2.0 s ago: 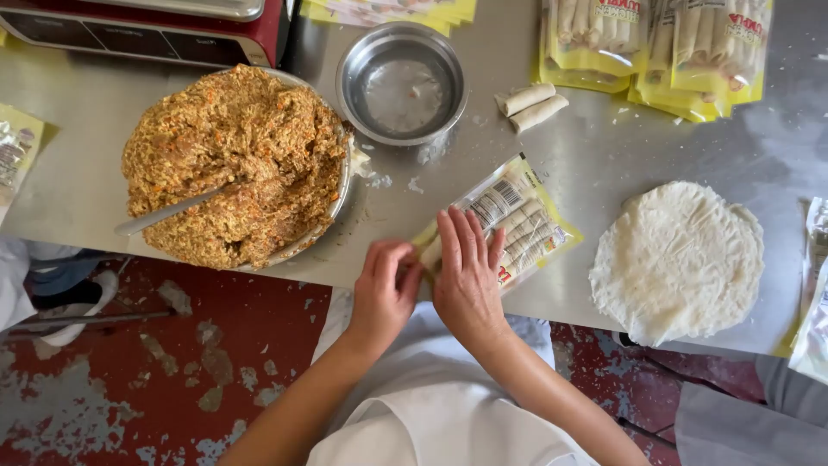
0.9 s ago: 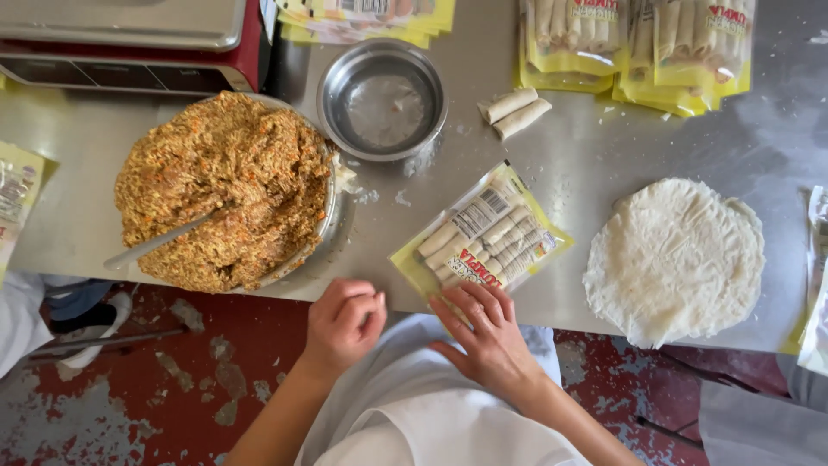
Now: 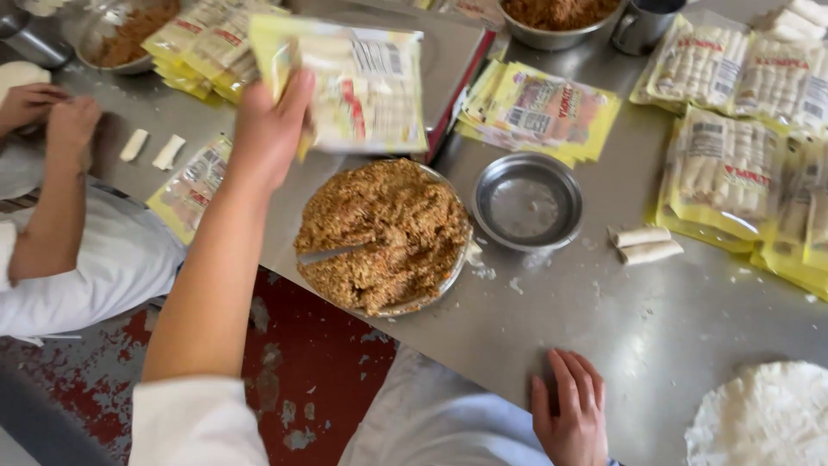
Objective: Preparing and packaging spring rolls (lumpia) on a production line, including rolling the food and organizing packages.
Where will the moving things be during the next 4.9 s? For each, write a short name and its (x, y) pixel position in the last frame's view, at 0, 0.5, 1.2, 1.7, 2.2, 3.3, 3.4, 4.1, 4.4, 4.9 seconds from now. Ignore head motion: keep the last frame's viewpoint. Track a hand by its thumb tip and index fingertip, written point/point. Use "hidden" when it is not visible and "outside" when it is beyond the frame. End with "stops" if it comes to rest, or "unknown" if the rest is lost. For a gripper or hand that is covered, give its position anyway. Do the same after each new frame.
filled yellow lumpia package: (343, 88) (359, 83) (359, 83) (355, 80) (462, 97) outside stops
lumpia wrapper / spring roll: (763, 425) (763, 425) (763, 425) (763, 425) (819, 458) (610, 409) (602, 409) (559, 370) (543, 348) (544, 362)
left hand: (305, 74)/(317, 78) (283, 90)/(285, 131) (262, 112)/(273, 138) (315, 90)/(327, 120) (477, 33)/(452, 69) (625, 403)/(638, 407) (611, 394)/(622, 403) (565, 385)/(580, 344) (562, 395)/(572, 392) (534, 308)/(546, 300)
right hand: (539, 378)/(552, 355) (545, 368)/(547, 354) (545, 368)/(545, 353) (542, 362)/(541, 348) (693, 410)/(704, 391) (627, 431)/(658, 392) (622, 430)/(643, 408) (593, 385)/(615, 348) (555, 423)/(577, 386) (594, 362)/(605, 345)

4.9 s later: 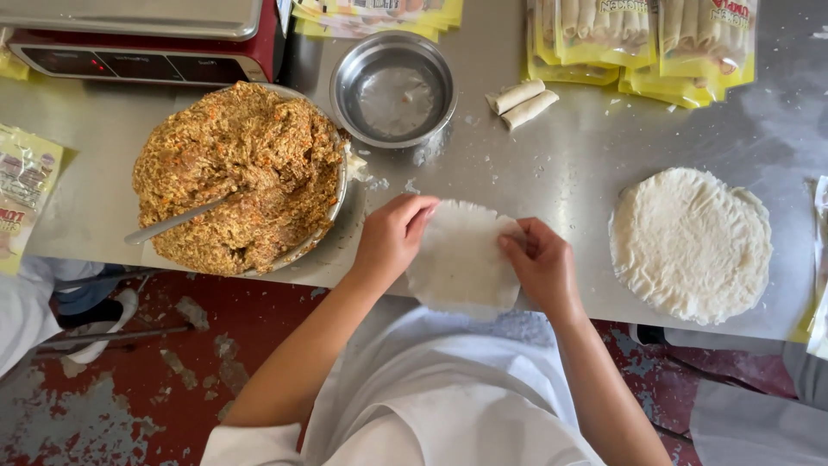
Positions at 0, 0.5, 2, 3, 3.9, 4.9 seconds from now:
lumpia wrapper / spring roll: (463, 256) (461, 247) (472, 246) (477, 234) (477, 224) (483, 252)
metal spoon: (179, 219) (217, 202) (428, 264) (195, 193) stops
left hand: (436, 206)/(445, 194) (194, 238)/(201, 214) (354, 274)/(382, 272) (443, 249)/(447, 245) (461, 258)/(471, 243) (472, 264)/(493, 218)
right hand: (509, 240)/(515, 220) (478, 281)/(488, 251) (502, 307)/(501, 309) (499, 259)/(498, 251) (482, 255)/(478, 239) (470, 292)/(471, 270)

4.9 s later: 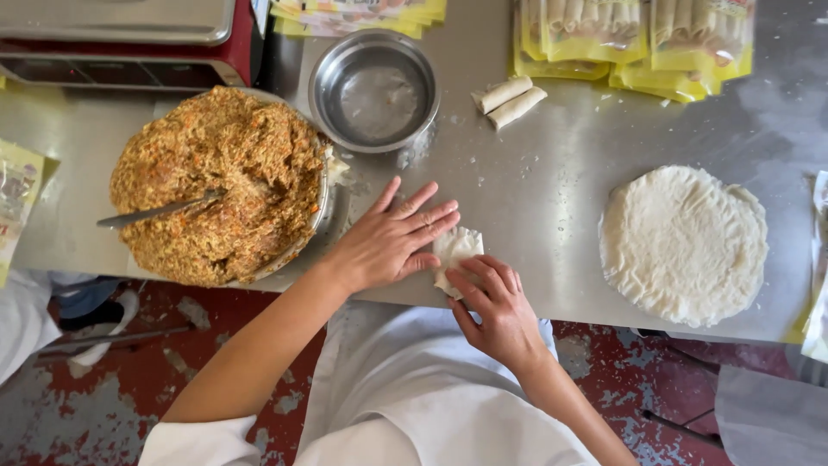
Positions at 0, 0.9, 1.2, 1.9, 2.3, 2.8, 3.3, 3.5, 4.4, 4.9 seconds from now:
lumpia wrapper / spring roll: (457, 259) (458, 243) (462, 241) (462, 253) (463, 247) (496, 174) (511, 99) stops
bunch of round white wrappers: (683, 246) (683, 246) (683, 246) (683, 246) (683, 246) (683, 246) (683, 246) (673, 242) (498, 229) (500, 235)
left hand: (447, 271)/(467, 222) (447, 260)/(456, 256) (436, 258)/(464, 249) (437, 252)/(451, 241) (442, 257)/(463, 233) (456, 287)/(465, 274) (455, 283)/(462, 268) (457, 276)/(461, 266) (504, 289)/(503, 283) (498, 286)/(500, 286)
right hand: (448, 298)/(447, 276) (480, 269)/(471, 258) (478, 260)/(473, 249) (476, 263)/(471, 221) (474, 254)/(469, 234) (524, 134)/(519, 133) (621, 143)/(638, 135) (712, 214)/(762, 218) (497, 314)/(522, 282) (502, 296)/(521, 285)

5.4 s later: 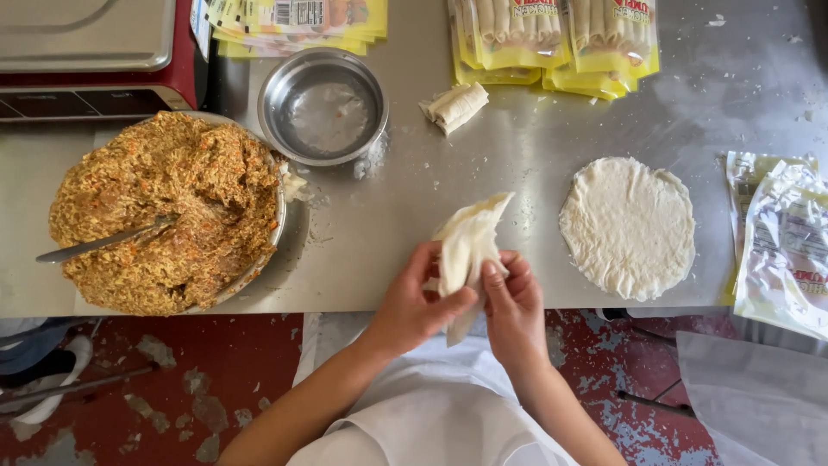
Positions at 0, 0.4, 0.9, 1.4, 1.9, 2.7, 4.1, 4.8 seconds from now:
metal spoon: (103, 241) (103, 241) (103, 241) (103, 241) (103, 241) (103, 241) (144, 241) (362, 276)
bunch of round white wrappers: (468, 255) (458, 216) (476, 284) (532, 262) (616, 241) stops
lumpia wrapper / spring roll: hidden hidden (450, 270) (402, 242) (432, 274) (407, 271) (402, 250) (407, 245)
left hand: (464, 288)/(456, 252) (444, 263)/(483, 232) (439, 249)/(436, 253) (335, 211)/(342, 231) (420, 230)/(416, 202) (351, 245)/(384, 232) (116, 274)/(134, 278) (329, 291)/(336, 287)
right hand: (492, 261)/(489, 262) (454, 271)/(459, 275) (510, 251)/(508, 257) (605, 247)/(602, 252) (544, 259)/(518, 235) (481, 251)/(475, 240) (461, 287)/(449, 280) (449, 296)/(442, 292)

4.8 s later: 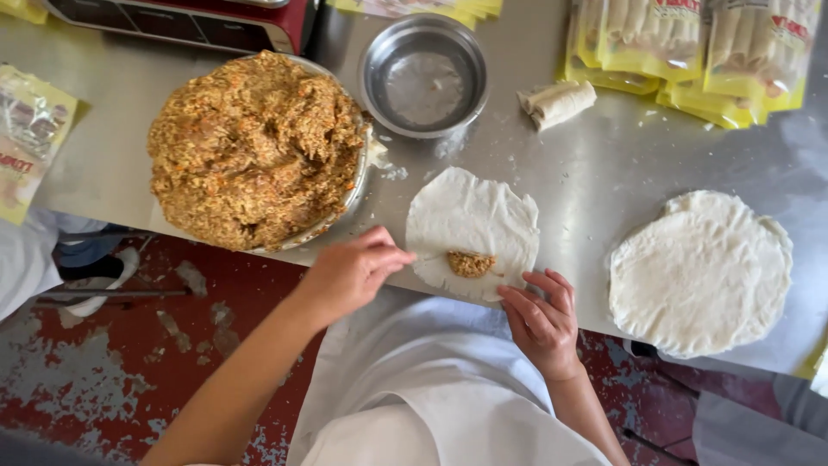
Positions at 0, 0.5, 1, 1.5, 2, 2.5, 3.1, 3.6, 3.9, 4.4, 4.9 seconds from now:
metal spoon: (427, 258) (235, 159) (179, 142) stops
lumpia wrapper / spring roll: (472, 236) (472, 232) (463, 213) (469, 213) (493, 220) (482, 242) (485, 239) (484, 234) (487, 231) (491, 228) (494, 223)
left hand: (392, 265)/(398, 263) (185, 175)/(189, 186) (436, 241)/(442, 217) (422, 244)/(429, 220) (468, 250)/(479, 231) (484, 170)/(470, 132) (480, 248)/(499, 205) (470, 264)/(479, 258) (467, 245)/(475, 242) (472, 225)/(476, 226) (465, 226)/(482, 215)
right hand: (505, 296)/(500, 290) (514, 289)/(502, 296) (476, 244)/(472, 232) (499, 249)/(480, 238) (524, 260)/(528, 250) (485, 285)/(477, 262) (470, 288)/(478, 257) (509, 270)/(504, 252) (502, 263)/(501, 244) (508, 236)/(497, 231) (505, 245)/(513, 199)

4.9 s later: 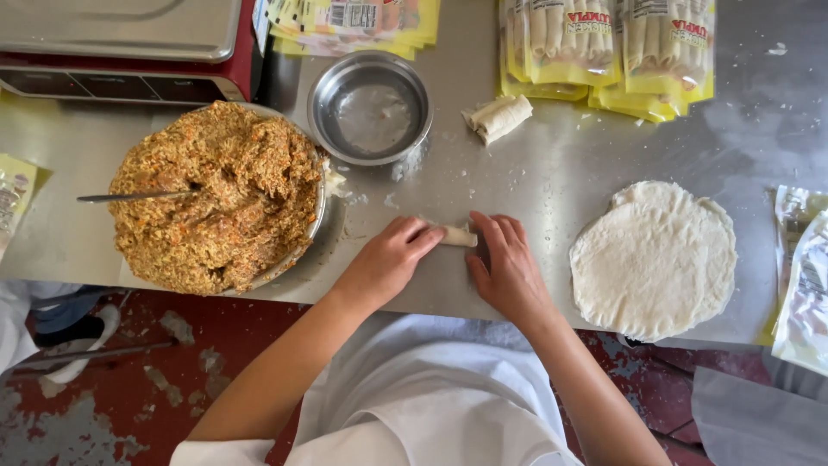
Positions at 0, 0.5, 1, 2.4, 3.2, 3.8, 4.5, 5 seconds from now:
filled yellow lumpia package: (669, 36) (669, 36) (669, 36) (518, 245) (512, 257) (515, 261) (515, 261) (514, 251)
lumpia wrapper / spring roll: (455, 236) (457, 218) (419, 226) (408, 228) (408, 228) (418, 233) (469, 242) (424, 298)
small white spring roll: hidden hidden hidden hidden (420, 304) (476, 174) stops
left hand: (428, 242)/(442, 229) (444, 232)/(455, 198) (426, 254)/(415, 213) (455, 268)/(459, 256) (402, 261)/(399, 242) (422, 249)/(416, 223) (459, 250)/(475, 222) (414, 316)/(417, 288)
right hand: (470, 255)/(470, 211) (470, 225)/(463, 200) (652, 124)/(670, 85) (460, 274)/(491, 223) (425, 295)/(419, 277) (430, 237)/(429, 208) (475, 245)/(491, 215) (465, 277)/(472, 230)

